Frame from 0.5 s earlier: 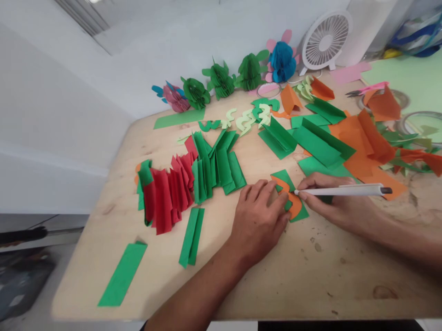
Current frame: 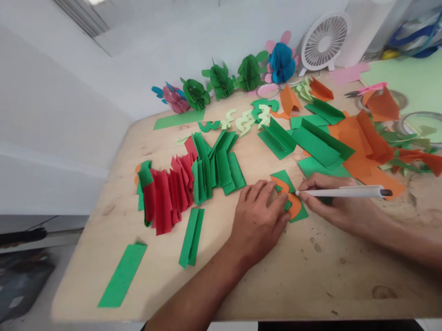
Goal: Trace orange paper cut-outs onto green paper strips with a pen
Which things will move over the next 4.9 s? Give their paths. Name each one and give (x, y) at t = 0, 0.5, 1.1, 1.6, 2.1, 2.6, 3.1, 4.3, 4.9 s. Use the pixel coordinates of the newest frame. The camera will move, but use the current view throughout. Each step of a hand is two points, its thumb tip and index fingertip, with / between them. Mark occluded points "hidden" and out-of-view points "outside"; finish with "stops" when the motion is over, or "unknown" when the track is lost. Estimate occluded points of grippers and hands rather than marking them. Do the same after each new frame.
white pen: (345, 192) (348, 192) (350, 191) (350, 190) (356, 201) (355, 208) (351, 201) (353, 215) (358, 210)
right hand: (303, 194)/(302, 197) (304, 195)/(306, 198) (306, 196)/(309, 201) (306, 197)/(312, 203) (306, 198)/(300, 199) (305, 199)/(299, 202) (303, 214)/(304, 219) (302, 220)/(300, 222) (304, 215)/(304, 219)

